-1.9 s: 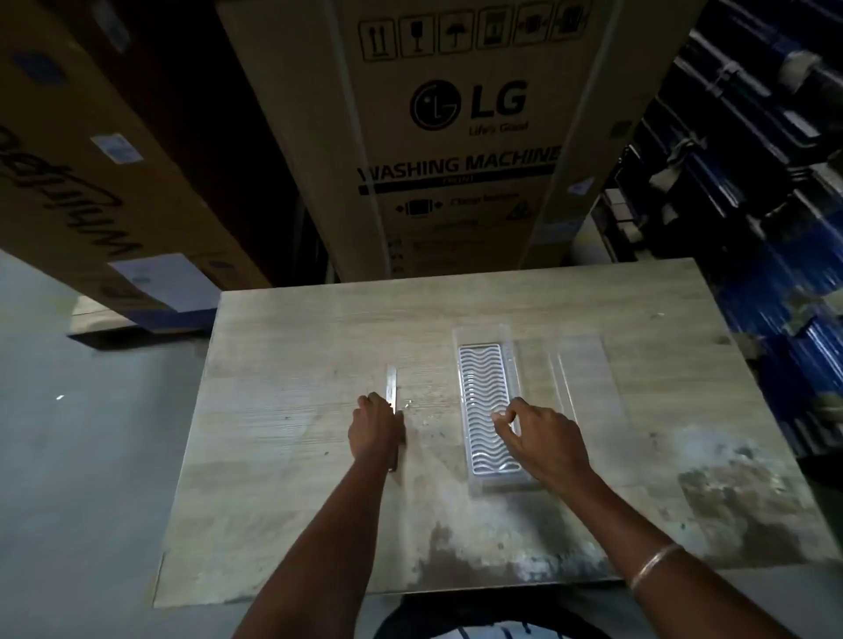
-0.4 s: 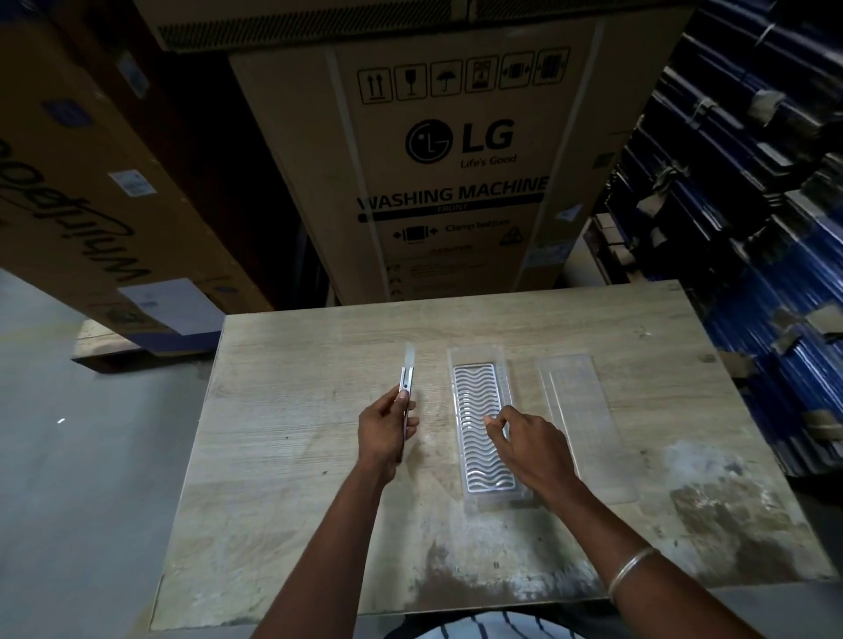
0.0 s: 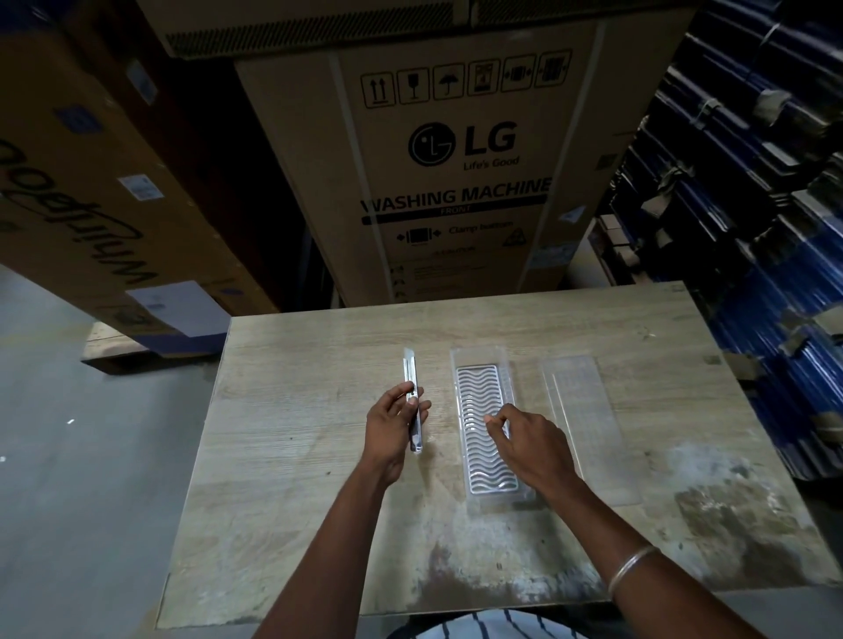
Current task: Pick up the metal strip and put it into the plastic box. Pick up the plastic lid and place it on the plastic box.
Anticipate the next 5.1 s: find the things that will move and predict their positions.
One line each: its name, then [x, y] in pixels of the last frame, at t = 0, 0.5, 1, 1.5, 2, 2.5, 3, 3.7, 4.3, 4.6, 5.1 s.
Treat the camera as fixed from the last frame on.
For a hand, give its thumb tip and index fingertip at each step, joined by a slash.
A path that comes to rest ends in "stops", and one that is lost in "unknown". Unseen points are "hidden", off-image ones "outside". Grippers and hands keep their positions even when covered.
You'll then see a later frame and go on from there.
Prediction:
metal strip: [414, 401] [416, 392] [420, 384] [422, 386] [429, 392] [476, 402] [491, 414] stops
left hand: [417, 403]/[416, 390] [421, 411]/[418, 376] [428, 402]/[422, 382] [429, 401]/[427, 386] [440, 413]/[433, 392] [488, 423]/[479, 410] [503, 433]/[495, 434] [495, 432]/[482, 428] [493, 435]/[479, 423] [483, 434]/[478, 420] [481, 432]/[481, 426]
right hand: [488, 418]/[502, 429] [492, 418]/[504, 428] [491, 416]/[504, 426] [492, 417]/[504, 427] [493, 418]/[505, 429] [535, 436]/[546, 448] [575, 445]/[584, 462] [586, 435]/[593, 453] [592, 428]/[598, 445] stops

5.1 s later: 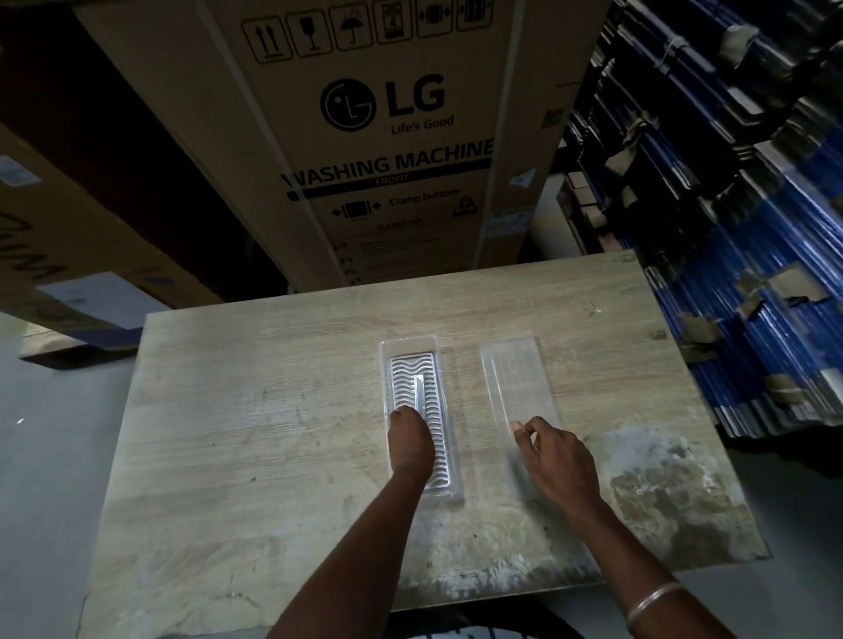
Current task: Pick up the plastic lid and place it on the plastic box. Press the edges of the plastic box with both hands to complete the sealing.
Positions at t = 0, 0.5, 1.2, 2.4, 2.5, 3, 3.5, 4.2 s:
clear plastic lid: [524, 404] [524, 404] [521, 406] [433, 419] [425, 419] stops
left hand: [413, 428]/[414, 420] [412, 432]/[413, 425] [412, 435]/[407, 429] [374, 458]/[386, 451] [369, 462]/[386, 451] [401, 483]/[388, 450] [392, 485]/[389, 483] [393, 479]/[387, 370]
right hand: [518, 425]/[527, 439] [515, 427]/[523, 442] [497, 435]/[550, 409] [395, 434]/[444, 384] [388, 435]/[437, 387] [381, 438]/[428, 389] [451, 417]/[445, 382] [448, 419]/[437, 372]

